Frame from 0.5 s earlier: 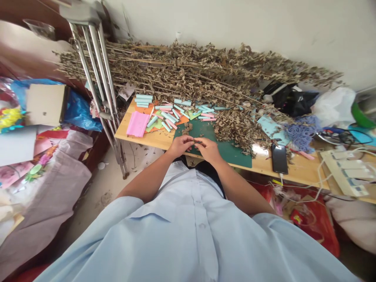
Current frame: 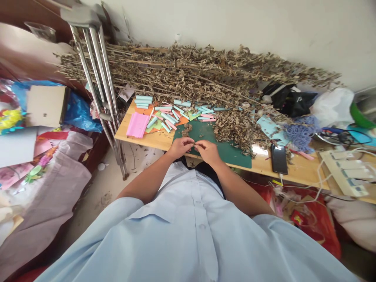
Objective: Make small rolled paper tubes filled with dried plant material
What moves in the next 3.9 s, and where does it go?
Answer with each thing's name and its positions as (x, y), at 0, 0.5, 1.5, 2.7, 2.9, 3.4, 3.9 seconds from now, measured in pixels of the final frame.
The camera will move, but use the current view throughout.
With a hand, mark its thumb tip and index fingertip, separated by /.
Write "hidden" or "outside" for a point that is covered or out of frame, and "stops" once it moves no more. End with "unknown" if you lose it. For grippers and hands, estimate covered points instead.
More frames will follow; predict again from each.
small dried plant sprig: (194, 145) (194, 144) (203, 138) (206, 137) (207, 139) (211, 136) (213, 138)
right hand: (196, 146)/(194, 145) (195, 144)/(194, 145) (205, 139)/(206, 138) (207, 140)/(208, 137) (208, 138)/(209, 139) (213, 136)/(210, 137) (211, 137)/(213, 138)

